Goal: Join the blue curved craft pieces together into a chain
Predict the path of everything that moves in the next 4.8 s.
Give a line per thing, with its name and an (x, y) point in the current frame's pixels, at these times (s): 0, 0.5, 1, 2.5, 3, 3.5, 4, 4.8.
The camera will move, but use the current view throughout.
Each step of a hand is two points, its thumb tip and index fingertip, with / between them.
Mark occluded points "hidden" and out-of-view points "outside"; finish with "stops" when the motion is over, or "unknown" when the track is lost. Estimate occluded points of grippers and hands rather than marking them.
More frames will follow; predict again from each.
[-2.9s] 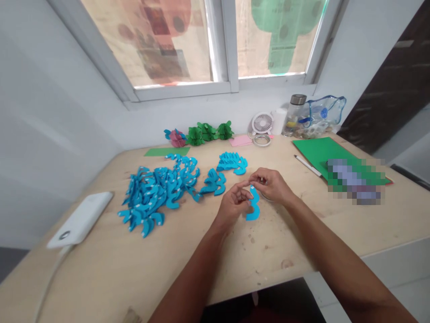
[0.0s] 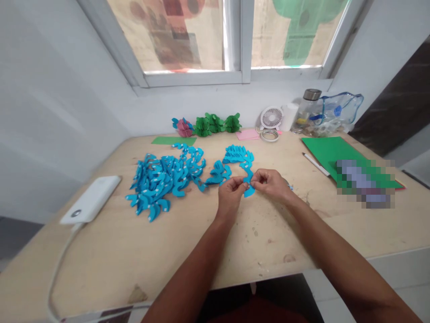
right hand: (253, 184)/(253, 186) (253, 185)/(253, 186) (254, 186)/(253, 187) (252, 185)/(255, 187) (261, 172)/(259, 177) (273, 172)/(269, 172) (269, 175)/(268, 178) (272, 173)/(270, 175)

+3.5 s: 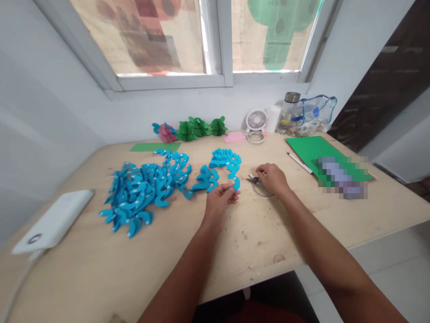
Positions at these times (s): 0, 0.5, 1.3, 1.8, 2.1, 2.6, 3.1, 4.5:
left hand: (238, 188)/(235, 185) (237, 188)/(235, 184) (237, 188)/(236, 186) (235, 187)/(236, 185) (230, 182)/(228, 185) (231, 184)/(233, 187) (229, 185)/(230, 187) (229, 187)/(230, 191)
right hand: (260, 173)/(256, 174) (257, 176)/(256, 179) (259, 174)/(258, 176) (255, 168)/(254, 170) (238, 180)/(236, 183) (234, 183)/(235, 186) (232, 186)/(234, 190) (231, 188)/(233, 192)

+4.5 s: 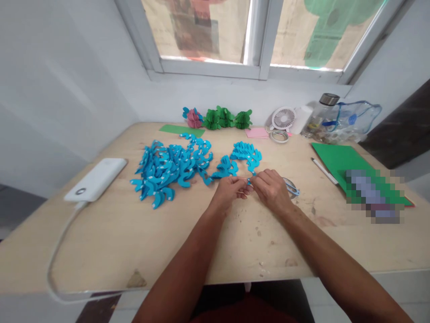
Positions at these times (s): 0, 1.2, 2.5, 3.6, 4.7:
left hand: (251, 182)/(251, 185) (249, 179)/(249, 184) (251, 181)/(255, 184) (251, 183)/(253, 187) (249, 176)/(247, 172)
right hand: (253, 183)/(253, 188) (255, 182)/(250, 180) (256, 181)/(256, 183) (256, 182)/(257, 187) (257, 175)/(262, 185)

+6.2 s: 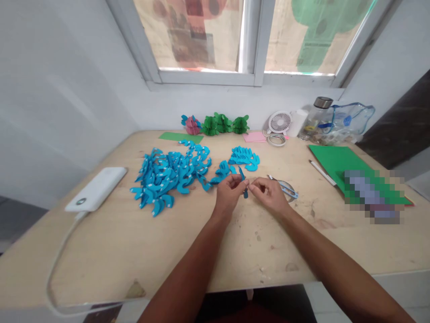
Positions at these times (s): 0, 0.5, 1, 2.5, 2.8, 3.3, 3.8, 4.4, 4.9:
blue curved paper piece: (244, 183) (253, 186) (252, 185) (247, 189) (248, 189) (248, 189) (248, 189) (248, 192) (247, 193)
left hand: (249, 181)/(245, 180) (259, 191)/(260, 186) (256, 186)/(259, 185) (252, 185)/(249, 184) (253, 185)/(249, 185) (253, 186)/(250, 184) (254, 185)/(249, 182) (254, 185)/(251, 179) (252, 183)/(250, 184)
right hand: (250, 187)/(254, 195) (254, 180)/(258, 190) (256, 178)/(261, 190) (277, 177)/(273, 176) (274, 178)/(271, 177) (271, 177)/(270, 179) (267, 174)/(266, 176) (254, 185)/(253, 187) (254, 183)/(253, 185)

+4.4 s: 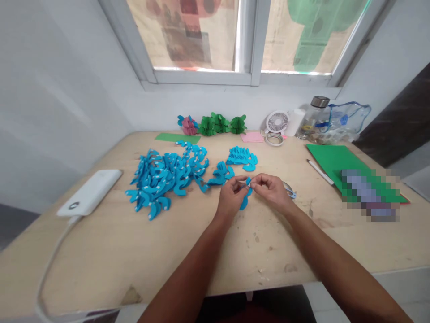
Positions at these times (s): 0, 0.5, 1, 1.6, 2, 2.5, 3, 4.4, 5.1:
left hand: (252, 186)/(249, 180) (249, 184)/(248, 184) (250, 186)/(251, 187) (250, 186)/(251, 190) (247, 188)/(250, 192) (249, 185)/(248, 189) (246, 183)/(244, 187) stops
right hand: (252, 185)/(251, 188) (252, 184)/(251, 186) (252, 183)/(252, 186) (253, 184)/(251, 187) (251, 186)/(249, 189) (254, 182)/(251, 184) (276, 177)/(273, 178) (274, 181)/(270, 181) (273, 180)/(271, 182)

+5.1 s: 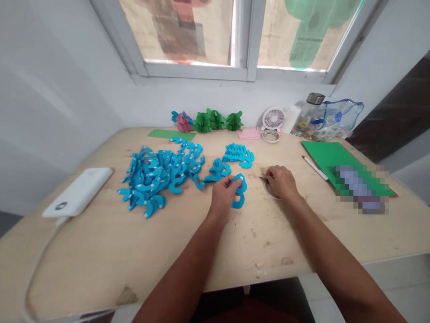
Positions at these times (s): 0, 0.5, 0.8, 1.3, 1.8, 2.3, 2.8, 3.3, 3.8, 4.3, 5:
blue curved paper piece: (239, 191) (239, 191) (238, 191) (232, 186) (238, 181) (241, 180) (241, 179) stops
left hand: (243, 179)/(242, 183) (243, 179)/(241, 184) (242, 179)/(241, 183) (234, 174)/(233, 177) (239, 176)/(238, 174) (241, 178)/(240, 178) (243, 179)/(239, 180) (242, 178)/(240, 178) (242, 178)/(239, 178) stops
right hand: (269, 177)/(267, 178) (270, 178)/(268, 177) (271, 174)/(269, 176) (251, 189)/(248, 191) (248, 187)/(240, 187) (251, 182)/(247, 185) (248, 180)/(248, 182) (248, 179)/(245, 181) (249, 178)/(247, 180) (248, 178)/(246, 180) (246, 179)/(241, 181)

